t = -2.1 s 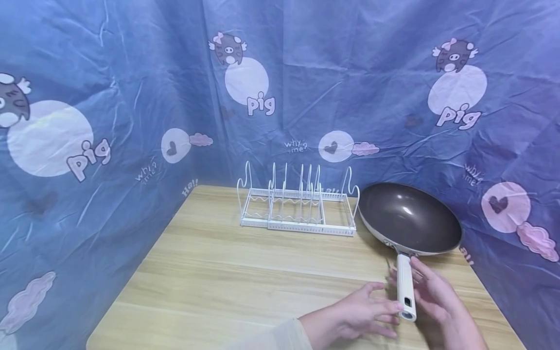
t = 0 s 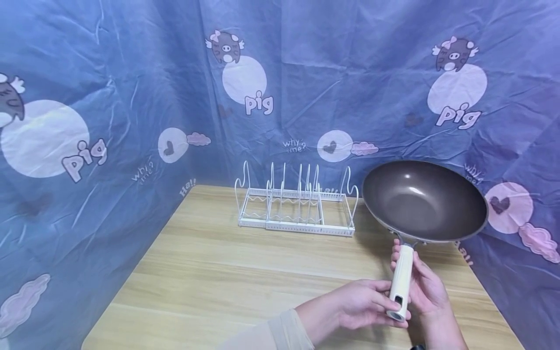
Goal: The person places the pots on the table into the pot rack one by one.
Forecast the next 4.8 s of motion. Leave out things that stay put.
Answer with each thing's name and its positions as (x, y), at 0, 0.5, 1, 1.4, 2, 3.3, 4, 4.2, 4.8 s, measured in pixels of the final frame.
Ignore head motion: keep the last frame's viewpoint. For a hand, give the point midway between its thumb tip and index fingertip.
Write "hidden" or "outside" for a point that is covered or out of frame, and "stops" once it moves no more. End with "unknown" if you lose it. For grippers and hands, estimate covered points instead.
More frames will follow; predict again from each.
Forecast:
white frying pan with dark interior: (423, 203) (428, 190) (434, 175) (420, 160) (394, 143) (346, 163) (340, 177) stops
left hand: (415, 305) (408, 306) (397, 300) (386, 301) (369, 286) (346, 290) (342, 297) (341, 297) (337, 296)
right hand: (412, 249) (411, 245) (406, 239) (394, 233) (373, 225) (344, 230) (336, 239) stops

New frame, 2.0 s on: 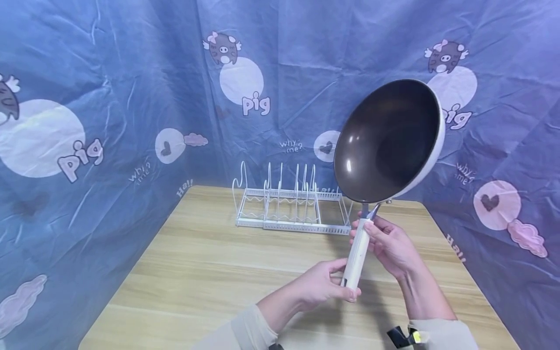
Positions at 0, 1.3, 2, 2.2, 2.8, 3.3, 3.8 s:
white frying pan with dark interior: (388, 143) (342, 162) (336, 176) stops
left hand: (365, 282) (342, 287) (339, 294) (338, 294) (334, 293) (327, 291) (325, 291)
right hand: (369, 223) (340, 229) (333, 238) (332, 238) (331, 241) (331, 247) (330, 247)

